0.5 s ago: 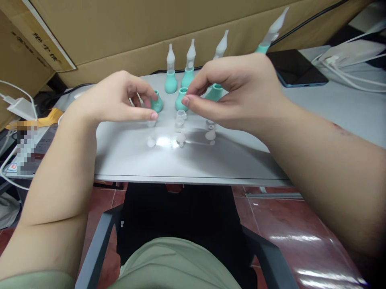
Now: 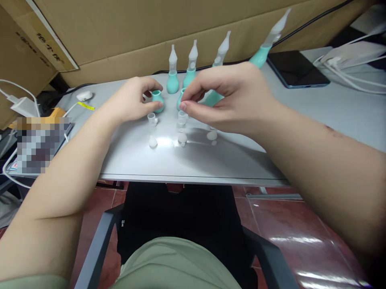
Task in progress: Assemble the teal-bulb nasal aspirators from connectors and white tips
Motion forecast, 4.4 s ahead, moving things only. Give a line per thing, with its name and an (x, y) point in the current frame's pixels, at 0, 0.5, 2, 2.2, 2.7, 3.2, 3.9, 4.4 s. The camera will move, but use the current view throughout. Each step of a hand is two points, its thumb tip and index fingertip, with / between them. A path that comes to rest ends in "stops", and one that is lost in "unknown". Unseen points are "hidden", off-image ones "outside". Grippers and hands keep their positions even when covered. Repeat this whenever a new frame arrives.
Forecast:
clear plastic connector tube: (152, 120) hidden (185, 74) (184, 75) (182, 78) (179, 86) (177, 89) (176, 90)
teal aspirator bulb: (157, 101) (147, 81) (165, 94) (162, 92) (156, 91) (156, 94) stops
left hand: (162, 107)/(162, 95) (155, 82)/(153, 66) (187, 97)/(180, 97) (188, 93)/(180, 96) (182, 95)/(173, 100) (179, 95)/(173, 101) (183, 103)/(175, 104) (177, 102)/(176, 105)

